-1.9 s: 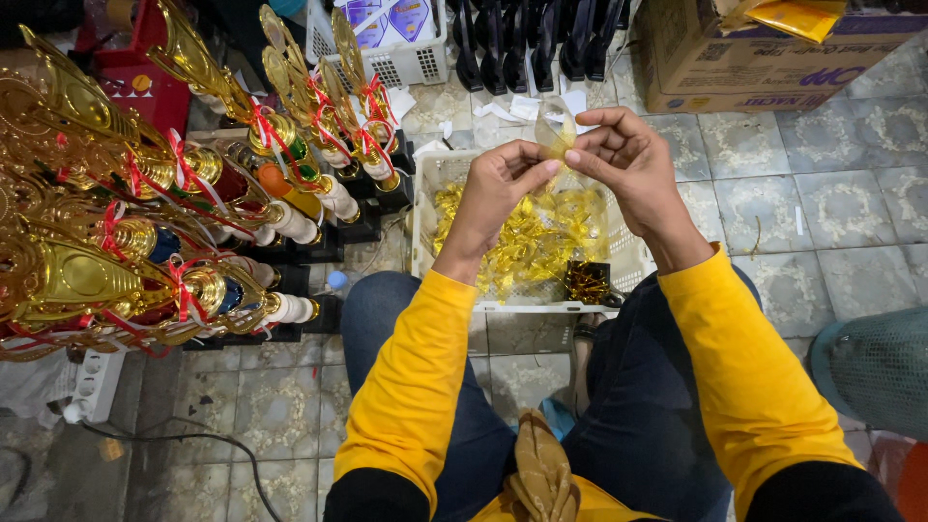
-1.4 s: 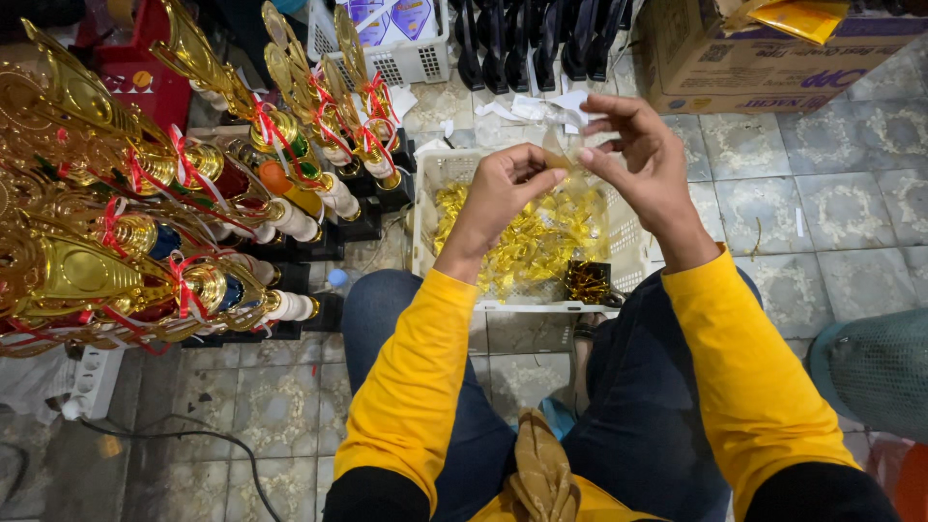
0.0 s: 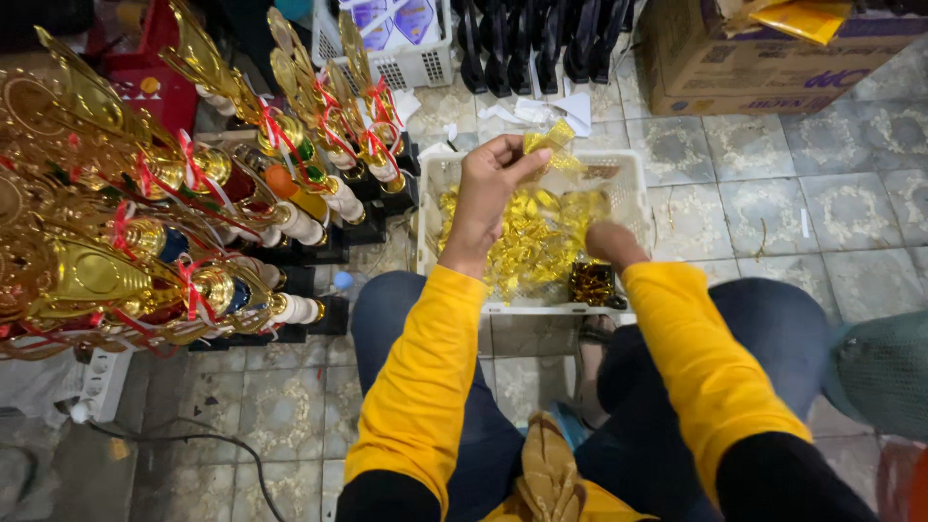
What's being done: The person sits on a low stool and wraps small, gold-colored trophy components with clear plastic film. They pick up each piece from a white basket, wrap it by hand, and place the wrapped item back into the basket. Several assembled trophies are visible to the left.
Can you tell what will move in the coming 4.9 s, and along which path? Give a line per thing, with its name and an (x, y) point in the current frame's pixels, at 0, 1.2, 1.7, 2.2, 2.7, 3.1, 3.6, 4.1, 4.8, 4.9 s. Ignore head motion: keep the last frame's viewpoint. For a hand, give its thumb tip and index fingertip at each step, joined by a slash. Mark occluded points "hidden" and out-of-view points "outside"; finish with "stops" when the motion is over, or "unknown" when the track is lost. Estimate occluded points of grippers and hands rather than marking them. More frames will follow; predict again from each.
sheer gold ribbon bow: (550, 144) (544, 136) (540, 143) (552, 141) (555, 146) (556, 151) (556, 152) (560, 159) stops
gold twist tie: hidden hidden (554, 107) (563, 154) (558, 154) (559, 164) (551, 171) (562, 177) (564, 172) (564, 167)
right hand: (588, 248)/(593, 243) (615, 267)/(620, 254) (586, 141)/(595, 134) (566, 169)/(577, 156) (555, 171)/(560, 148) (563, 172)/(564, 142) (549, 171)/(558, 175) (576, 166)/(574, 161) (575, 172)/(567, 167) (575, 173)/(567, 163)

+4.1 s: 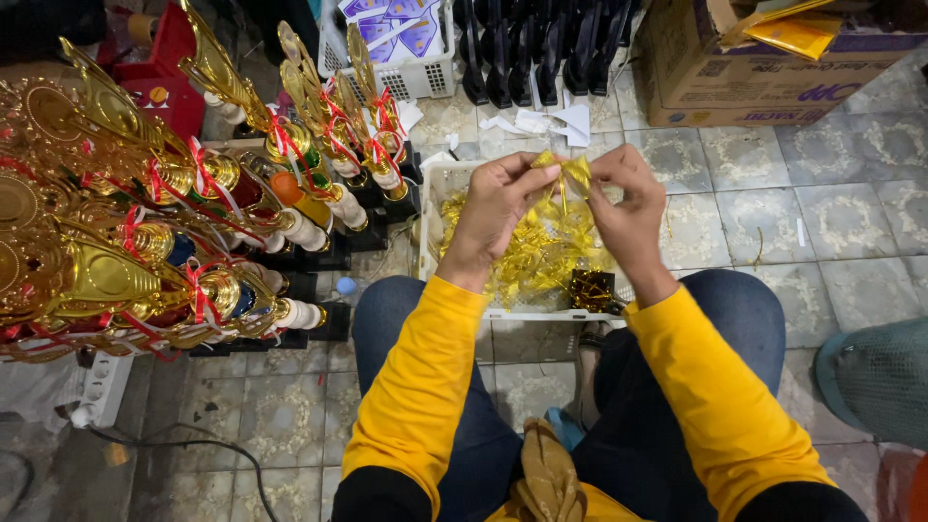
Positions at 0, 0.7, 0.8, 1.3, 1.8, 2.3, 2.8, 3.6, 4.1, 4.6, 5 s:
sheer gold ribbon bow: (561, 167) (559, 164) (562, 165) (570, 170) (571, 172) (571, 171) (583, 173) (573, 168) (589, 198) (580, 153) (586, 168)
gold twist tie: (563, 184) (565, 179) (565, 174) (569, 173) (573, 172) hidden hidden hidden hidden (580, 162) hidden
left hand: (561, 166)/(560, 164) (558, 168)/(548, 167) (558, 169)/(550, 167) (560, 179)/(561, 174) (566, 169)/(569, 165) (558, 171)/(564, 173) (563, 181)/(577, 173) (570, 187)/(572, 176) (565, 166)/(580, 169) (575, 170)/(580, 173) (578, 183)/(582, 173)
right hand: (576, 173)/(574, 168) (575, 179)/(568, 173) (576, 179)/(567, 170) (578, 182)/(575, 181) (586, 175)/(585, 173) (579, 166)/(574, 172) (581, 178)/(589, 184) (580, 177)/(584, 181) (583, 197)/(568, 190) (576, 169)/(590, 158) (589, 162)/(588, 162)

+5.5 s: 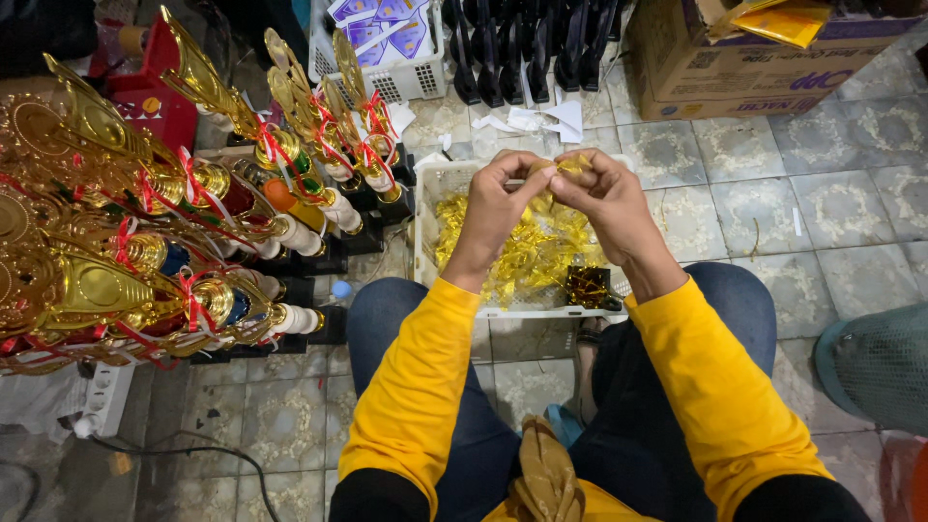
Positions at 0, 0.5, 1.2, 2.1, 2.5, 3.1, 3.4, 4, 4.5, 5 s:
sheer gold ribbon bow: (560, 168) (557, 204) hidden hidden hidden hidden hidden hidden hidden hidden
sheer gold ribbon bow: hidden hidden hidden hidden (550, 178) (558, 165) (551, 127) (569, 184) (569, 169) (545, 152)
left hand: (550, 171)/(550, 169) (538, 174)/(514, 153) (514, 169)/(494, 144) (493, 143)/(480, 125) (531, 168)/(536, 163) (536, 163)/(557, 169) (546, 177)/(565, 170) (546, 166)/(569, 174) (557, 193)/(557, 174) (547, 160)/(536, 151)
right hand: (547, 183)/(553, 159) (551, 229)/(558, 197) (558, 281)/(565, 257) (549, 193)/(543, 181) (560, 175)/(536, 156) (571, 178)/(567, 147) (569, 162)/(578, 144) (568, 196)/(575, 195) (576, 166)/(579, 155) (549, 172)/(555, 145)

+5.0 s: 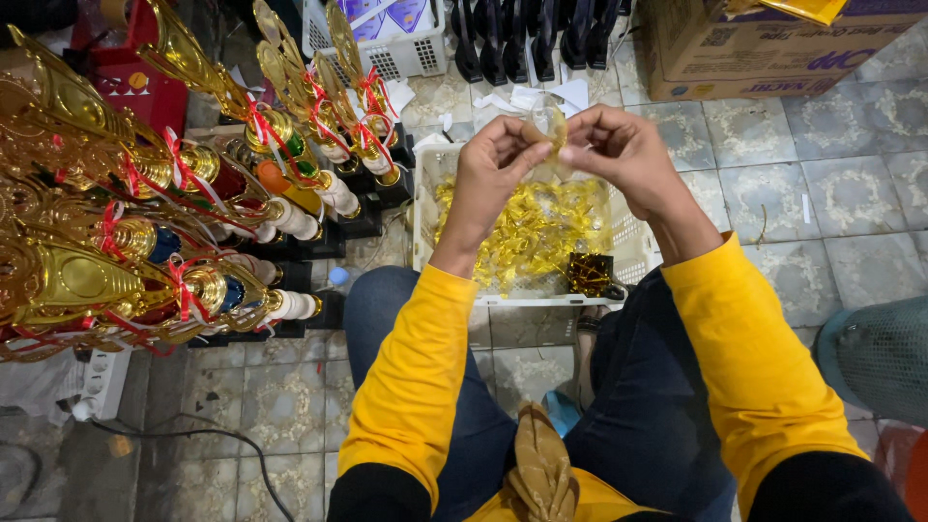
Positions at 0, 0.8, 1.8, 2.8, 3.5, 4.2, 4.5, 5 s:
left hand: (555, 147)/(543, 137) (557, 154)/(554, 144) (559, 153)/(554, 149) (552, 158)/(532, 137) (552, 152)/(546, 142) (562, 165)/(557, 165) (553, 160)/(553, 151) (559, 164)/(558, 147)
right hand: (556, 158)/(563, 129) (564, 148)/(569, 123) (561, 153)/(567, 128) (558, 150)/(562, 109) (562, 141)/(577, 91) (570, 142)/(576, 82) (558, 149)/(568, 103) (567, 150)/(570, 115)

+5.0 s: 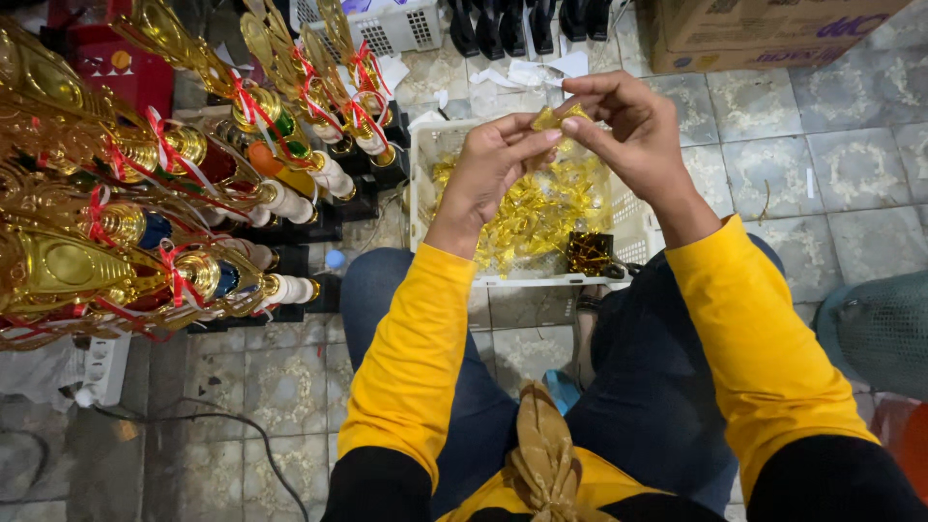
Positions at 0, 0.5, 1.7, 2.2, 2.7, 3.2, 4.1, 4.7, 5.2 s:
sheer gold ribbon bow: (560, 120) (559, 133) (548, 127) (542, 116) (549, 131) (585, 171) (558, 118) (540, 112) (540, 110)
gold twist tie: hidden hidden (612, 220) (541, 105) (575, 137) (613, 169) (563, 122) (553, 143) (552, 141)
left hand: (556, 138)/(555, 121) (553, 140)/(551, 131) (547, 138)/(543, 131) (534, 125)/(526, 125) (539, 139)/(542, 135) (575, 179)/(580, 171) (560, 127)/(552, 118) (543, 120)/(530, 98) (544, 119)/(531, 102)
right hand: (564, 122)/(566, 85) (586, 139)/(582, 133) (623, 207)/(637, 176) (581, 130)/(582, 116) (586, 155)/(591, 130) (631, 180)/(639, 177) (568, 135)/(570, 126) (532, 131)/(540, 111) (540, 128)/(549, 114)

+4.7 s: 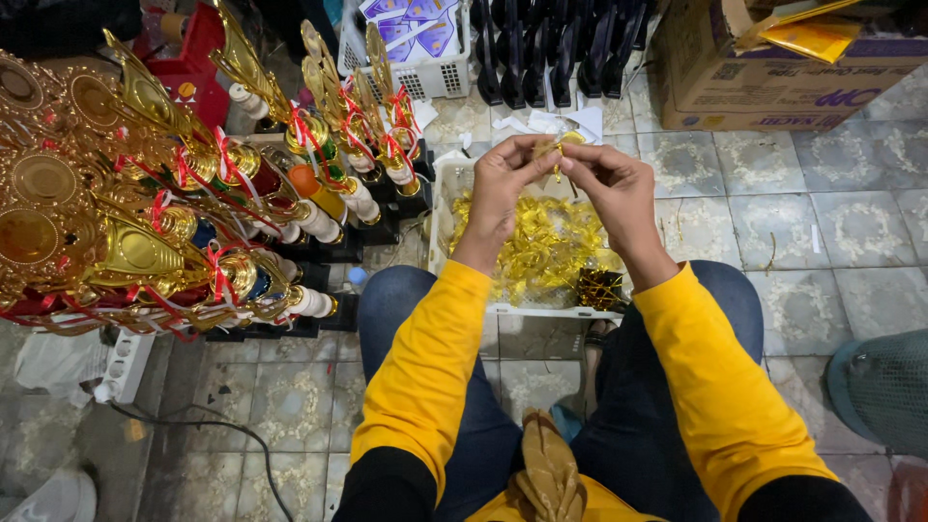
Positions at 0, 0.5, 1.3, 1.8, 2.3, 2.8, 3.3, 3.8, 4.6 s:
sheer gold ribbon bow: (560, 146) (560, 146) (565, 143) (565, 145) (561, 151) (572, 155) (580, 167) (556, 172) (574, 152)
left hand: (563, 154)/(551, 136) (563, 153)/(552, 138) (557, 143)/(554, 141) (559, 153)/(549, 145) (557, 152)/(549, 152) (568, 165)/(563, 152) (573, 172)/(574, 157) (567, 177)/(559, 170) (568, 168)/(566, 158)
right hand: (552, 161)/(560, 146) (559, 160)/(568, 149) (564, 156)/(573, 150) (570, 158)/(576, 155) (568, 169)/(572, 162) (582, 164)/(578, 156) (591, 169)/(592, 159) (573, 181)/(576, 180) (575, 173)/(572, 169)

